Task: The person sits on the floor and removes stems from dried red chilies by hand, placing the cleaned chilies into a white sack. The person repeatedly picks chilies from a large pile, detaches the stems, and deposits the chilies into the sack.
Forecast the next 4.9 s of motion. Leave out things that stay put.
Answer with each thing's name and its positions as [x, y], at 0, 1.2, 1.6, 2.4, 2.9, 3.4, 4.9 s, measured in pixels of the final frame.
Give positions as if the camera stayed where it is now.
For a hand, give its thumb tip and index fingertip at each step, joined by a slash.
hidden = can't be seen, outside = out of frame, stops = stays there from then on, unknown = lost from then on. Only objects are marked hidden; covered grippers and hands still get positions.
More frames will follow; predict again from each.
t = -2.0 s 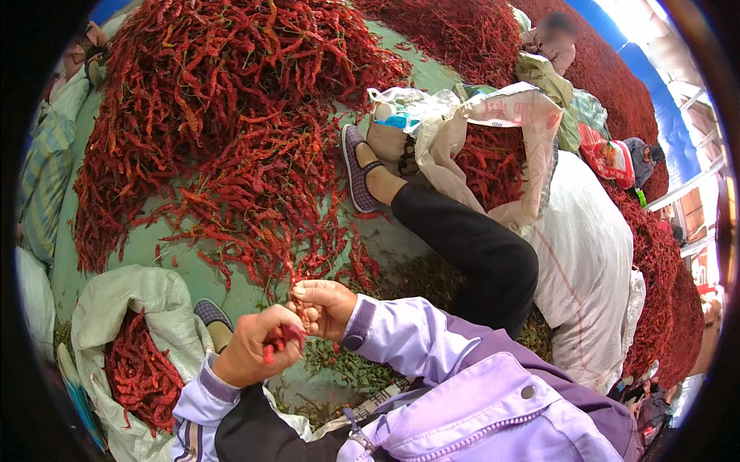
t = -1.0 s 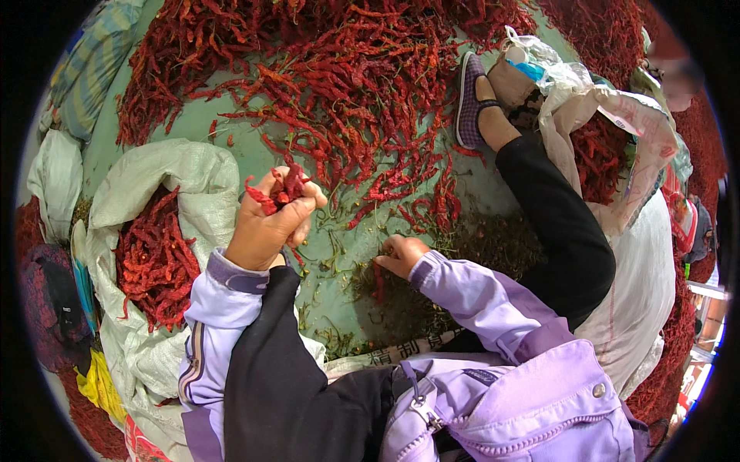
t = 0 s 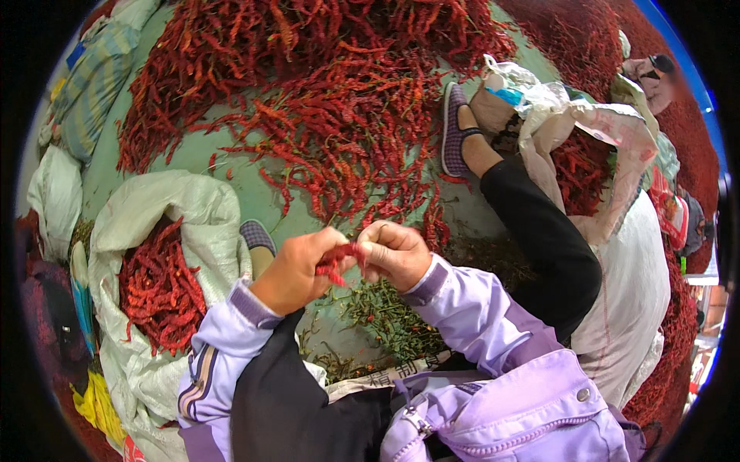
handful of dried red chilies: [336, 261] [374, 298] [314, 274] hidden hidden hidden hidden
left hand: [353, 263]/[348, 253] [363, 274]/[362, 270] [359, 294]/[356, 276] [262, 185]/[267, 172] [381, 245]/[380, 238] [434, 265]/[428, 264] [411, 210]/[405, 199]
right hand: [363, 244]/[361, 248] [385, 275]/[391, 269] [385, 308]/[373, 312] [428, 315]/[424, 311] [418, 321]/[417, 317] [450, 248]/[440, 247] [438, 278]/[429, 283]

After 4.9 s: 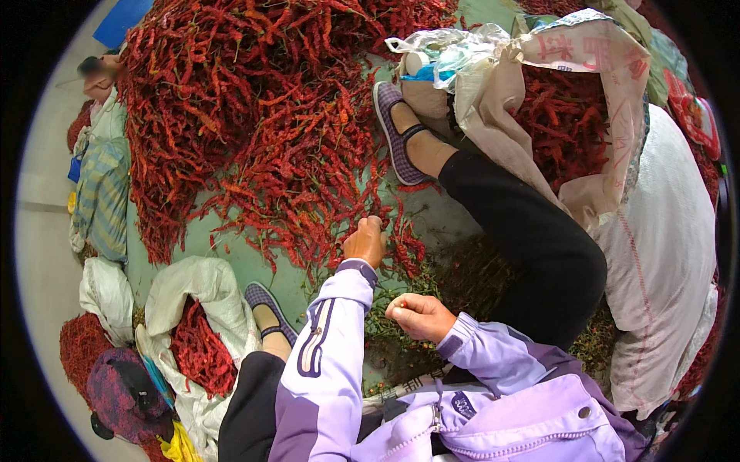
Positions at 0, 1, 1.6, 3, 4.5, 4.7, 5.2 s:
bunch of long dried red chilies: hidden [417, 271] [436, 262] [429, 261] [412, 290] [408, 296] [422, 282]
left hand: [384, 232]/[376, 222] [372, 268]/[372, 261] [415, 306]/[415, 300] [405, 273]/[404, 269] [412, 282]/[409, 275] [406, 288]/[405, 281] [401, 275]/[399, 261]
right hand: [395, 311]/[389, 316] [406, 276]/[403, 267] [421, 263]/[421, 265] [420, 266]/[422, 266] [411, 299]/[414, 288] [413, 303]/[419, 293] [410, 291]/[410, 291]

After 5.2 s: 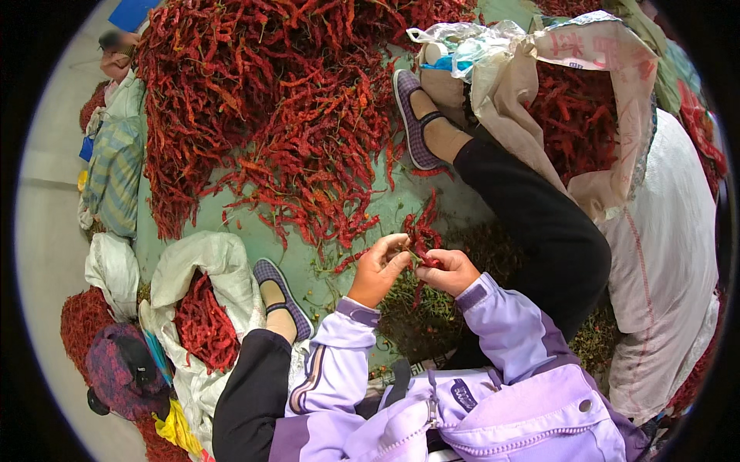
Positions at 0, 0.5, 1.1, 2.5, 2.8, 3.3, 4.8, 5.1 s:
bunch of long dried red chilies: [429, 263] [427, 273] [428, 266] [438, 247] [424, 246] [445, 236] [435, 238] [446, 247]
short dried red chili: hidden hidden hidden [366, 235] [366, 235] [390, 217] hidden hidden
left hand: [409, 254]/[409, 241] [417, 257]/[422, 252] [341, 272]/[336, 265] [352, 248]/[352, 251] [399, 247]/[399, 246] [388, 233]/[381, 229] [410, 264]/[412, 262] [432, 287]/[431, 282]
right hand: [418, 272]/[417, 272] [421, 284]/[424, 284] [424, 255]/[419, 255] [425, 249]/[428, 247] [419, 250]/[420, 241] [433, 242]/[432, 239] [422, 245]/[424, 243] [433, 260]/[436, 258]

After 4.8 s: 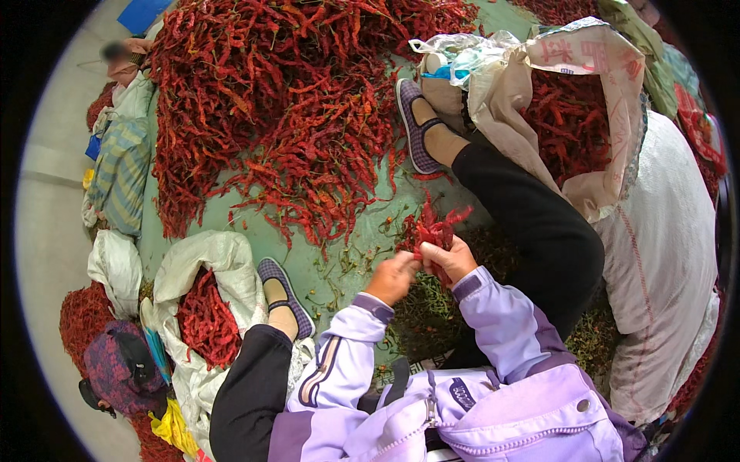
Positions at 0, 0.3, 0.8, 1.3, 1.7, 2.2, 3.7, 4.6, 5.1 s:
bunch of long dried red chilies: [437, 237] [448, 246] [478, 229] [468, 229] [460, 232] [459, 249] [479, 228] [442, 261] [461, 237]
thin dried red chili: hidden hidden hidden hidden [378, 243] [442, 251] hidden hidden hidden
left hand: [414, 262]/[415, 261] [434, 283]/[433, 279] [425, 279]/[424, 276] [418, 222]/[415, 215] [377, 218]/[375, 217] [437, 255]/[433, 248] [393, 237]/[394, 234] [399, 249]/[402, 248] [395, 265]/[397, 257]
right hand: [425, 244]/[427, 242] [435, 258]/[438, 257] [464, 230]/[463, 223] [451, 236]/[454, 235] [443, 230]/[440, 229] [442, 261]/[439, 260] [459, 235]/[458, 224] [435, 281]/[435, 261] [442, 249]/[444, 244]

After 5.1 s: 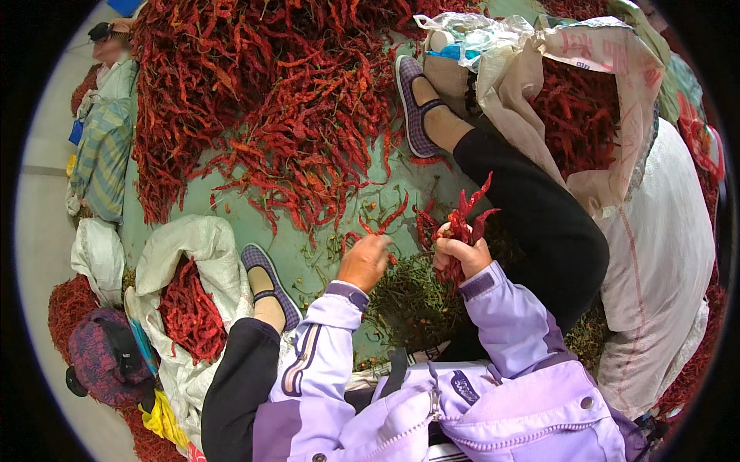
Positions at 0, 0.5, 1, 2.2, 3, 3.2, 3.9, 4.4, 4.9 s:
bunch of long dried red chilies: [461, 229] [462, 226] [453, 230] [498, 265] [464, 333] [615, 163] [605, 137] [537, 199] [473, 238]
bright orange-red dried chili: [350, 239] [382, 229] [409, 237] hidden hidden hidden hidden hidden hidden
left hand: [387, 254]/[389, 245] [369, 217]/[371, 211] [387, 226]/[384, 221] [473, 285]/[477, 270] [420, 233]/[418, 229] [394, 252]/[389, 241] [350, 244]/[348, 237] [356, 221]/[355, 209] [434, 262]/[430, 231]
right hand: [441, 241]/[443, 235] [447, 234]/[445, 226] [431, 245]/[431, 233] [489, 282]/[495, 268] [464, 333]/[465, 326] [592, 178]/[602, 163] [584, 137]/[593, 123] [509, 214]/[513, 193] [455, 241]/[455, 236]

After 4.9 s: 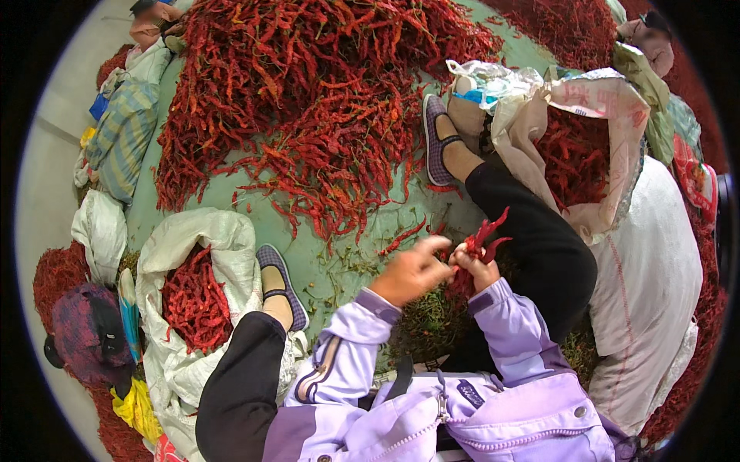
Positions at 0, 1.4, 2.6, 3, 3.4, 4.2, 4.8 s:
bunch of long dried red chilies: [475, 253] [511, 280] [482, 267] [463, 262] [443, 275] [474, 263] [464, 266]
curved dried red chili: [402, 238] [483, 295] hidden hidden hidden hidden hidden
tapered dried red chili: hidden hidden [385, 252] [452, 259] hidden hidden hidden
left hand: [441, 271]/[440, 244] [464, 282]/[464, 294] [371, 226]/[361, 214] [440, 250]/[437, 245] [429, 263]/[432, 258] [424, 235]/[420, 233] [418, 192]/[420, 185]
right hand: [460, 254]/[460, 251] [499, 291]/[495, 284] [469, 270]/[467, 263] [447, 270]/[447, 258] [443, 290]/[446, 275] [461, 261]/[461, 257] [450, 273]/[449, 273]

